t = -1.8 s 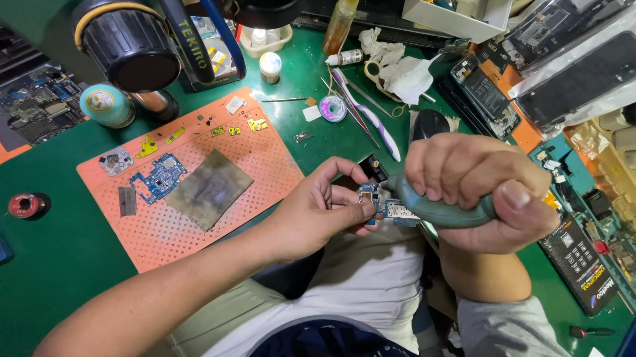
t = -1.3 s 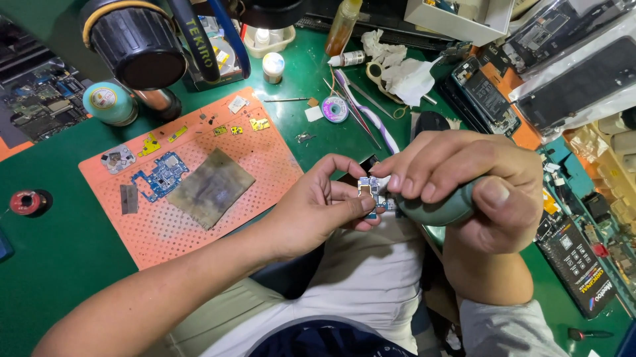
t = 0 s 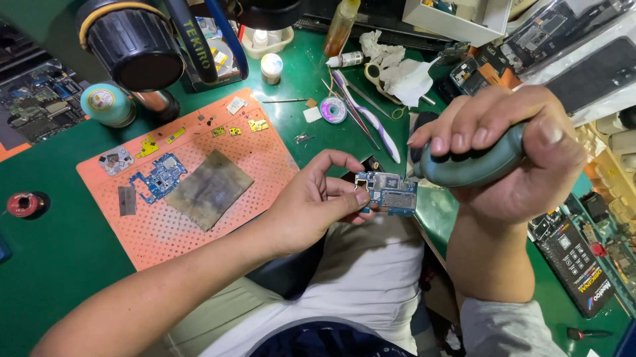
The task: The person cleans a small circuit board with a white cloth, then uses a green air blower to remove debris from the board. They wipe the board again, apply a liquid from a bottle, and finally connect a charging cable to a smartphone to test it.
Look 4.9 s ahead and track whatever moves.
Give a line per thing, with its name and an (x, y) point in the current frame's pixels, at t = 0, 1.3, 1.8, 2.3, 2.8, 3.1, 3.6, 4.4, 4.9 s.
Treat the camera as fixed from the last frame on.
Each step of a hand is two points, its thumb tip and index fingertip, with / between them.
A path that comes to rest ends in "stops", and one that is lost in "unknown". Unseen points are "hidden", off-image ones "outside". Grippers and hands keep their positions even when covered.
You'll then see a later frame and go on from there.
small blue circuit board: (388, 193) (383, 197) (383, 199) (388, 204) (388, 208) (390, 212) (389, 219) (396, 195) (397, 195)
green rubber air blower: (471, 162) (437, 196) (441, 209) (446, 199) (439, 216) (446, 199) (433, 211) (489, 247) (534, 237)
left hand: (364, 196)/(358, 175) (366, 199)/(359, 179) (367, 200)/(359, 179) (370, 202)/(364, 182) (373, 206)/(371, 186) (371, 204)/(371, 184) (372, 205)/(375, 188) (365, 233)/(372, 227) (367, 226)/(371, 222)
right hand: (540, 123)/(485, 141) (484, 171)/(442, 189) (490, 203)/(434, 203) (517, 187)/(467, 198) (494, 212)/(463, 220) (512, 181)/(454, 190) (491, 197)/(459, 212) (575, 251)/(515, 252) outside/(548, 235)

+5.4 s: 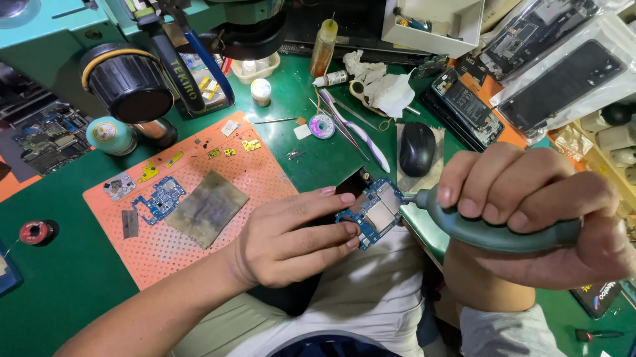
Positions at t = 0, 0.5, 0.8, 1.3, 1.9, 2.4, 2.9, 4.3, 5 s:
small blue circuit board: (374, 212) (372, 216) (373, 215) (371, 213) (379, 227) (341, 332) (267, 304) (270, 201) (269, 207)
green rubber air blower: (492, 228) (447, 246) (467, 235) (437, 238) (487, 226) (474, 341) (514, 147) (469, 134) (469, 134)
white wiping tissue: (391, 94) (391, 94) (391, 94) (391, 94) (391, 94) (391, 94) (391, 94) (326, 164) (287, 188)
left hand: (345, 245)/(353, 243) (350, 248)/(354, 246) (353, 247)/(351, 247) (351, 246)/(352, 246) (350, 261)/(354, 262) (332, 342)/(286, 343) (280, 331)/(222, 295) (267, 231)/(240, 182) (262, 231)/(246, 183)
right hand: (607, 223)/(525, 230) (518, 261)/(471, 258) (552, 240)/(480, 237) (517, 238)/(473, 247) (404, 197)/(401, 211) (389, 316)/(384, 322) (465, 145)/(481, 127) (348, 172)/(345, 138) (301, 160)/(285, 154)

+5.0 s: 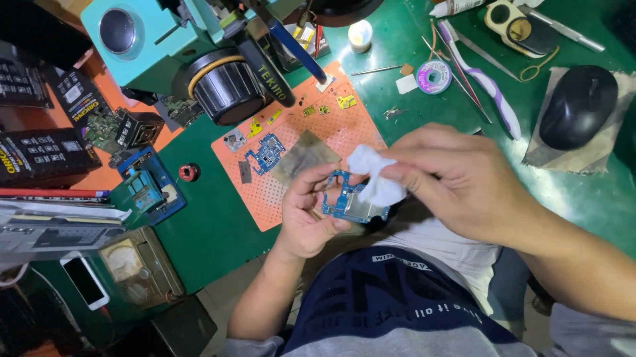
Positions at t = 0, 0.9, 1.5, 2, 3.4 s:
small blue circuit board: (355, 199) (341, 200) (342, 198) (352, 194) (347, 179)
white wiping tissue: (376, 176) (427, 155) (403, 165) (420, 157) hidden
left hand: (346, 224)/(335, 169) (346, 229)/(305, 180) (342, 227)/(308, 178) (352, 225)/(317, 173) (348, 212)/(308, 168)
right hand: (391, 169)/(375, 158) (457, 162)/(453, 152) (435, 184)/(426, 167) (448, 168)/(447, 152) (510, 54)/(541, 9)

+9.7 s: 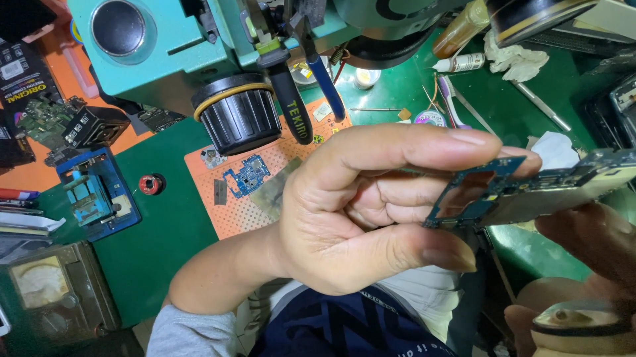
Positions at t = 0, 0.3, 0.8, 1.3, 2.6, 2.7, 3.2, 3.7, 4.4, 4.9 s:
small blue circuit board: (542, 190) (544, 193) (544, 192) (502, 151) outside outside outside outside outside outside
opened smartphone with orange flex cable: hidden hidden hidden outside outside outside outside outside (631, 327) outside
left hand: (447, 246)/(473, 140) (459, 257)/(473, 153) (452, 255)/(474, 155) (437, 207)/(414, 116) outside outside outside outside outside outside

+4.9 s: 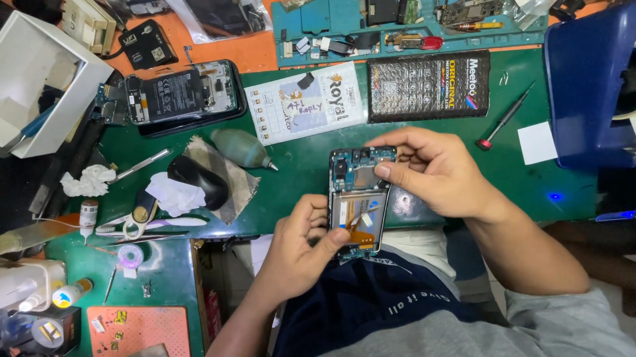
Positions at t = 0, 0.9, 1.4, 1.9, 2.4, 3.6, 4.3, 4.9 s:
small blue circuit board: (362, 170) (342, 184) (349, 197) (353, 202) (347, 197) (294, 173) (298, 175) (286, 166)
opened smartphone with orange flex cable: (359, 201) (357, 200) (360, 202) (363, 205) (358, 202) (332, 173) (336, 173) (329, 164)
left hand: (346, 229)/(341, 211) (327, 201)/(337, 173) (333, 216)/(343, 186) (338, 221)/(347, 194) (331, 213)/(340, 188) (287, 194)/(286, 158) (300, 201)/(294, 165) (288, 190)/(263, 149)
right hand: (379, 170)/(369, 146) (351, 211)/(355, 185) (351, 218)/(355, 197) (354, 221)/(366, 204) (347, 218)/(360, 202) (331, 239)/(318, 209) (328, 241)/(317, 197) (369, 196)/(355, 163)

